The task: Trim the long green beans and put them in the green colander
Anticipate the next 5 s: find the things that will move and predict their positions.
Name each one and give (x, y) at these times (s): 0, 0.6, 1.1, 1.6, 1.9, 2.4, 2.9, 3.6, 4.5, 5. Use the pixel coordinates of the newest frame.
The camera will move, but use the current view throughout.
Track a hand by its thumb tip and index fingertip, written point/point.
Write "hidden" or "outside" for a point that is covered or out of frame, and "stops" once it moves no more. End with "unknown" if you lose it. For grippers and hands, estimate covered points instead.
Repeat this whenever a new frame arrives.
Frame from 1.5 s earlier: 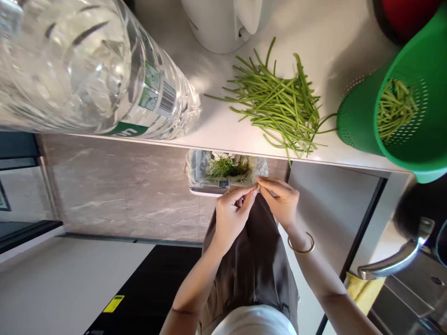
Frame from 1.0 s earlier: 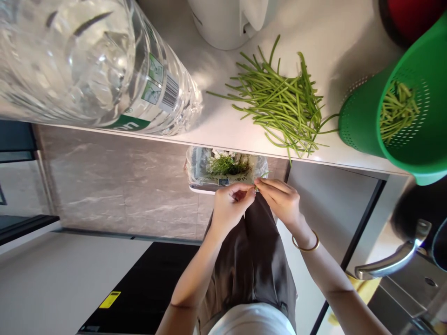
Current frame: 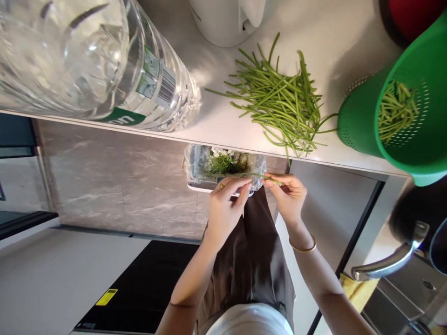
long green bean: (260, 176) (273, 177) (271, 190) hidden hidden hidden hidden hidden hidden hidden
long green bean: hidden hidden hidden hidden hidden hidden (344, 65) (264, 148) (234, 184) (271, 187)
left hand: (247, 186)/(252, 179) (248, 193)/(255, 190) (222, 171)/(226, 167) (237, 171)/(240, 164) (249, 166)/(253, 160) (258, 169)/(263, 163) (273, 164)/(281, 157) (259, 188)/(269, 181) (174, 169)/(176, 168) (170, 173)/(171, 172)
right hand: (267, 182)/(272, 180) (281, 168)/(282, 167) (270, 180)/(266, 179) (385, 127)/outside (345, 119)/(352, 105) (308, 136)/(305, 124) (325, 136)/(324, 126) (269, 172)/(268, 180) (262, 204)/(258, 205) (292, 197)/(288, 198)

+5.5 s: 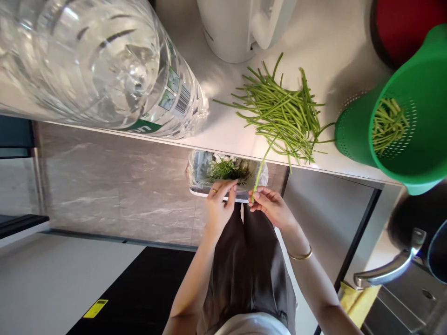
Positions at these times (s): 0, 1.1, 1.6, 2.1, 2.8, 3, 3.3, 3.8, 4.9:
long green bean: (261, 169) (249, 172) (265, 196) (272, 176) (260, 173) (239, 186) (256, 192) (249, 184) (259, 174)
left hand: (236, 189)/(239, 182) (238, 198)/(245, 196) (154, 174)/(153, 166) (233, 189)/(237, 181) (235, 195)/(243, 189) (200, 175)/(203, 168) (147, 178)/(146, 171) (223, 183)/(229, 169) (264, 214)/(265, 215)
right hand: (256, 194)/(252, 196) (251, 202)/(247, 203) (278, 224)/(275, 224) (260, 188)/(258, 188) (251, 197)/(245, 194) (250, 215)/(243, 215) (275, 209)/(269, 209) (272, 200)/(267, 195) (270, 189)/(265, 182)

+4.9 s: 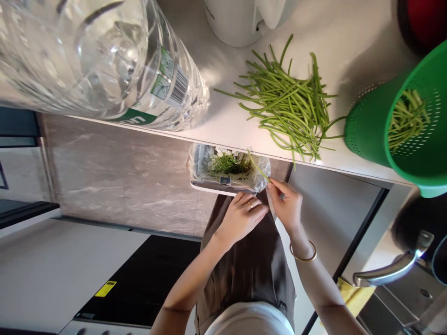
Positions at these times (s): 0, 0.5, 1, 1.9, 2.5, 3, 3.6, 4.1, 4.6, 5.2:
long green bean: (260, 169) (289, 161) (259, 171) (269, 170) (314, 171) hidden hidden hidden hidden hidden
long green bean: hidden hidden hidden hidden hidden hidden (302, 149) (264, 198) (258, 206) (311, 174)
left hand: (264, 210)/(265, 212) (254, 239)/(255, 242) (230, 176)/(231, 166) (255, 197)/(256, 202) (224, 178)/(225, 173) (254, 183)/(259, 176) (257, 175)/(256, 158) (254, 189)/(260, 180) (250, 195)/(251, 197) (218, 176)/(219, 176)
right hand: (271, 186)/(267, 178) (288, 177)/(285, 173) (277, 185)/(270, 188) (275, 181)/(267, 187) (318, 178)/(304, 180) (306, 141)/(302, 132) (303, 162)/(300, 150) (267, 189)/(261, 180) (260, 199)/(251, 197) (339, 168)/(347, 166)

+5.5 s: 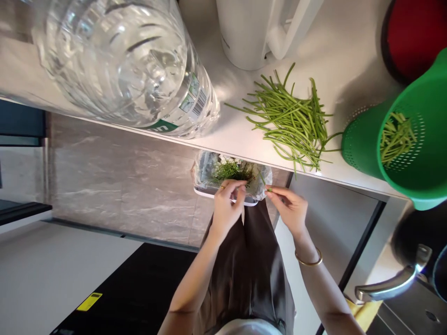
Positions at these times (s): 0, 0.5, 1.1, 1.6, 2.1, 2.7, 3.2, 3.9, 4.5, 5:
long green bean: (267, 189) (261, 182) (258, 204) (308, 202) (294, 200) (293, 193) (288, 191) (271, 198) (427, 189) hidden
left hand: (242, 189)/(247, 184) (255, 202)/(254, 205) (254, 208)/(255, 210) (215, 186)/(215, 183) (254, 195)/(259, 183) (276, 211)/(278, 211) (265, 205)/(268, 205) (255, 192)/(257, 190) (236, 187)/(238, 181) (264, 182)/(271, 177)
right hand: (269, 195)/(268, 190) (263, 206)/(255, 200) (263, 211)/(264, 206) (339, 195)/(340, 192) (306, 202)/(306, 192) (316, 184)/(320, 183) (307, 184)/(311, 184) (273, 196)/(273, 191) (445, 180)/outside (274, 144)/(270, 140)

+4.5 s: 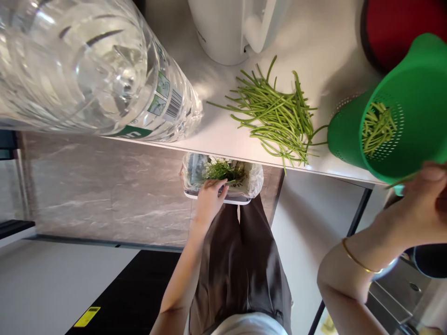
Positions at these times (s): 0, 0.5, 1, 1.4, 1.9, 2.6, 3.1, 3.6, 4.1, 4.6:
long green bean: hidden hidden (299, 161) (296, 179) (278, 192) (246, 201) (245, 203) (243, 203) (254, 215) (254, 207)
left hand: (228, 188)/(229, 182) (254, 181)/(261, 175) (262, 170)/(265, 160) (257, 200)/(263, 192) (241, 203)/(246, 200) (241, 204)/(242, 199) (242, 198)/(240, 207) (242, 197)/(239, 209) (242, 196)/(244, 203) (241, 200)/(242, 196)
right hand: (421, 169)/outside (261, 142)/(257, 138) (295, 165)/(295, 159) (271, 195)/(263, 188) (254, 206)/(245, 204) (250, 207)/(242, 202) (250, 208)/(245, 206) (248, 209)/(243, 207) (251, 202)/(247, 196) (250, 191)/(246, 189)

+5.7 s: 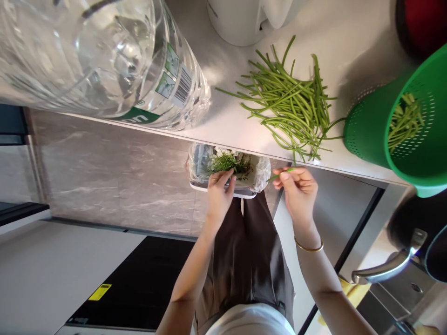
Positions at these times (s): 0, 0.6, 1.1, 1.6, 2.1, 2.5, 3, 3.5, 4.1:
long green bean: (281, 174) (261, 179) (280, 176) (258, 180) (253, 191) (268, 186) (279, 182) (271, 186) (278, 187)
left hand: (234, 179)/(235, 171) (249, 189)/(249, 187) (218, 175)/(218, 174) (246, 181)/(248, 182) (253, 190)/(253, 197) (242, 185)/(243, 192) (229, 181)/(234, 179) (268, 197)/(271, 192) (234, 184)/(235, 181)
right hand: (284, 174)/(286, 173) (258, 191)/(249, 186) (305, 173)/(303, 170) (262, 184)/(260, 180) (261, 195)/(254, 191) (280, 183)/(279, 180) (296, 178)/(297, 174) (271, 196)/(271, 192) (301, 186)/(303, 185)

